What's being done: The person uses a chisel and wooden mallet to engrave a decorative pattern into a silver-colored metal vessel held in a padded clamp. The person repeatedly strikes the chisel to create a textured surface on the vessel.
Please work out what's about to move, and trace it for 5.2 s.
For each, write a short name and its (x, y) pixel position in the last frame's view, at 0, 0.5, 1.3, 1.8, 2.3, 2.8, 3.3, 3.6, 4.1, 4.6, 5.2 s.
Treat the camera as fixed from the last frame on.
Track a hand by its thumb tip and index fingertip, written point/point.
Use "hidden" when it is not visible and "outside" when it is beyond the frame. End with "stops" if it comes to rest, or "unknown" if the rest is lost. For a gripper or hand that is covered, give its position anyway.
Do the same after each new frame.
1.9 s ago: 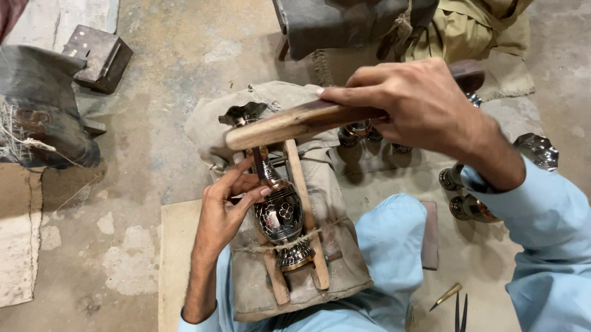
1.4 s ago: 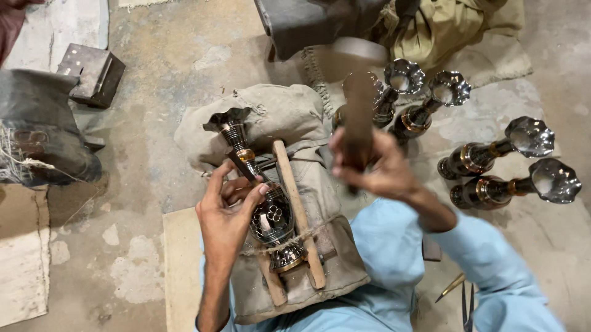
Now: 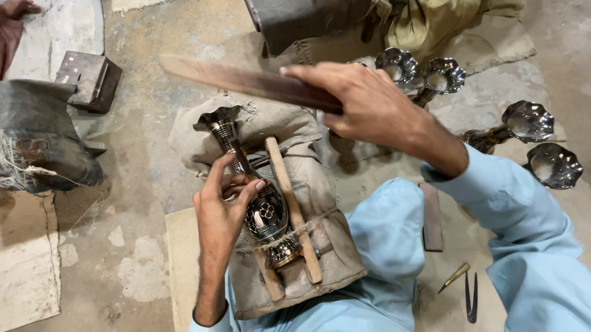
long wooden mallet stick: (288, 89) (335, 120) (381, 158) (343, 184) (323, 84) (295, 75) (299, 104) (234, 102) (257, 101) (335, 103) (355, 161)
dark metal chisel: (244, 164) (269, 164) (293, 176) (259, 161) (261, 160) (251, 163) (245, 168) (236, 174) (247, 171) (270, 169) (285, 175)
left hand: (258, 184)/(236, 157) (273, 188)/(265, 153) (283, 196)/(299, 161) (265, 183)/(254, 149) (266, 184)/(256, 150) (261, 185)/(245, 158) (260, 188)/(238, 159) (255, 190)/(227, 170) (257, 191)/(237, 163) (273, 193)/(266, 160) (279, 199)/(285, 164)
right hand: (333, 111)/(287, 76) (358, 138)/(331, 99) (377, 203)/(374, 168) (371, 200)/(346, 171) (366, 122)/(324, 85) (321, 101)/(293, 59) (333, 105)/(286, 78) (293, 110)/(245, 83) (317, 119)/(278, 94) (361, 148)/(341, 119) (379, 187)/(371, 160)

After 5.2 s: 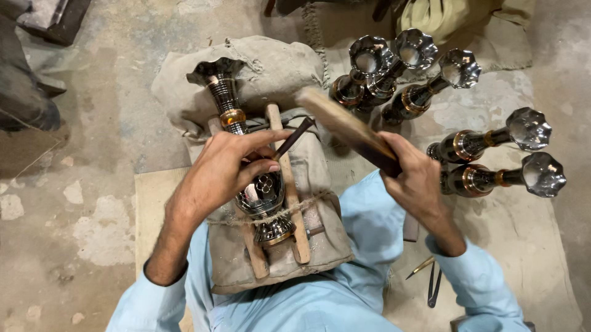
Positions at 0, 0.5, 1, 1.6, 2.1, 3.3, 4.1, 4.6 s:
long wooden mallet stick: (358, 136) (365, 167) (350, 162) (367, 102) (353, 59) (266, 70) (377, 119) (369, 173)
dark metal chisel: (290, 142) (287, 152) (277, 133) (274, 136) (255, 130) (234, 146) (281, 148) (300, 166)
left hand: (279, 168)/(291, 129) (274, 169)/(293, 144) (272, 159)/(276, 118) (270, 160)/(272, 120) (262, 161)/(248, 120) (250, 165)/(225, 139) (275, 173)/(277, 137) (277, 180)/(302, 155)
right hand: (379, 167)/(377, 138) (372, 187)/(376, 169) (369, 184)/(357, 149) (390, 139)/(379, 89) (387, 99)/(358, 59) (324, 84)/(275, 49) (382, 153)/(381, 104) (382, 195)/(388, 178)

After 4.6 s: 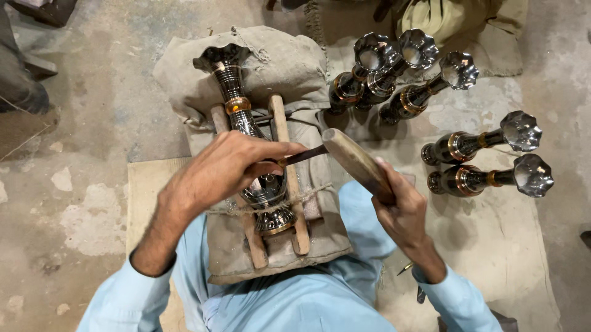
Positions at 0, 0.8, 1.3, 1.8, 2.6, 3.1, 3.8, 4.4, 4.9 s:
long wooden mallet stick: (364, 169) (354, 146) (367, 94) (359, 63) (292, 38) (269, 73) (204, 74) (331, 83) (347, 97)
dark metal chisel: (301, 157) (276, 121) (270, 120) (259, 122) (229, 122) (215, 135) (218, 135) (249, 128) (253, 136)
left hand: (277, 170)/(304, 145) (269, 149)/(273, 107) (270, 149)/(266, 111) (263, 151)/(252, 109) (250, 146)/(222, 117) (244, 150)/(210, 132) (244, 152)/(212, 133) (260, 154)/(240, 122) (261, 157)/(248, 125)
right hand: (375, 191)/(383, 174) (379, 170)/(366, 130) (398, 126)/(381, 72) (401, 100)/(373, 45) (351, 59)/(292, 6) (275, 65)/(216, 33) (287, 71)/(231, 37) (358, 90)/(320, 44) (381, 108)/(345, 60)

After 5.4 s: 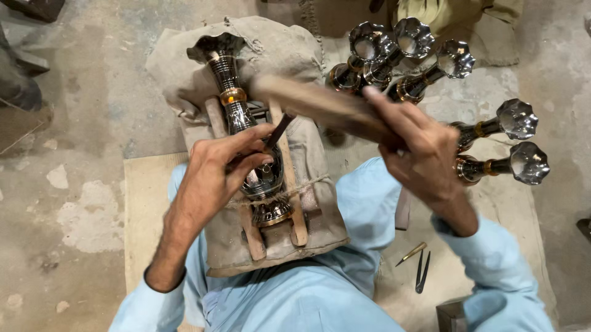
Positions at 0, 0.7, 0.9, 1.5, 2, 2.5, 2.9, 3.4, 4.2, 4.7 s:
long wooden mallet stick: (351, 117) (396, 189) (362, 161) (352, 103) (345, 66) (321, 61) (353, 69) (411, 156) (363, 185) (346, 161)
dark metal chisel: (277, 135) (301, 167) (290, 147) (253, 123) (249, 121) (239, 124) (236, 126) (258, 126) (298, 161) (282, 142)
left hand: (268, 159)/(270, 123) (252, 166)/(295, 155) (251, 155)/(292, 141) (259, 153)/(245, 113) (258, 150)/(242, 114) (251, 148)/(233, 117) (251, 150)/(229, 120) (262, 151)/(256, 115) (270, 171)/(301, 151) (264, 163)/(281, 134)
right hand: (378, 130)/(368, 91) (372, 181)/(383, 162) (372, 183)/(375, 155) (385, 127)/(363, 87) (380, 78)/(341, 30) (365, 81)/(318, 29) (365, 77)/(311, 37) (345, 201)/(356, 180) (348, 197)/(360, 194) (344, 198)/(358, 179)

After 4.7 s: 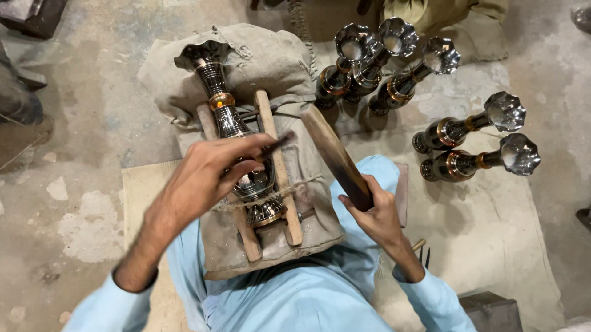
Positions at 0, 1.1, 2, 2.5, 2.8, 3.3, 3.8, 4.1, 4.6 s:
long wooden mallet stick: (340, 163) (298, 94) (369, 87) (383, 142) (421, 171) (327, 144) (296, 94) (305, 85) (337, 165)
dark metal chisel: (273, 148) (230, 145) (276, 146) (283, 157) (293, 168) (211, 150) (219, 159) (212, 143) (289, 146)
left hand: (257, 169)/(272, 140) (245, 161)/(220, 136) (259, 172)/(268, 140) (264, 176)/(279, 144) (249, 177)/(290, 155) (234, 163)/(206, 142) (234, 168)/(208, 147) (235, 156)/(208, 136) (272, 169)/(288, 134)
right hand: (340, 199)/(353, 181) (320, 104)/(286, 69) (362, 146)/(371, 111) (375, 175)/(384, 159) (370, 181)/(387, 161) (348, 167)/(340, 129) (296, 86)/(233, 72) (322, 78)/(272, 54) (353, 183)/(345, 160)

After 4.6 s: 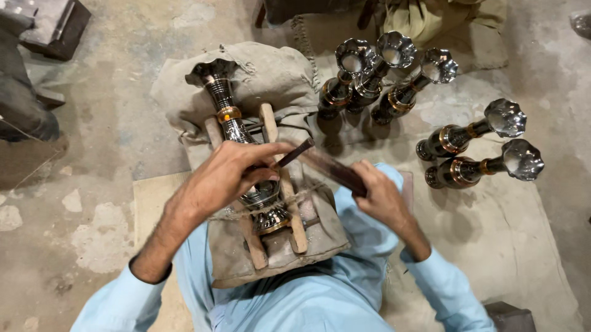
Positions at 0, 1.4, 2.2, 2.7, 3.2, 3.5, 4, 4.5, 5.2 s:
long wooden mallet stick: (340, 173) (339, 141) (285, 95) (292, 101) (309, 86) (315, 99) (378, 114) (383, 171) (335, 191)
dark metal chisel: (292, 156) (266, 158) (222, 168) (237, 157) (248, 158) (252, 160) (280, 166) (293, 178) (298, 168)
left hand: (276, 177)/(291, 144) (258, 180)/(263, 148) (244, 178)/(216, 161) (251, 176)/(230, 154) (255, 181)/(240, 151) (254, 183)/(245, 151) (267, 189)/(275, 157) (271, 194)/(291, 169) (276, 183)/(297, 155)
right hand: (356, 191)/(348, 169) (366, 163)/(357, 138) (315, 90)/(283, 70) (332, 104)/(312, 83) (341, 117)/(332, 91) (347, 129)/(331, 103) (356, 161)/(362, 141) (362, 181)/(368, 173) (348, 202)/(342, 178)

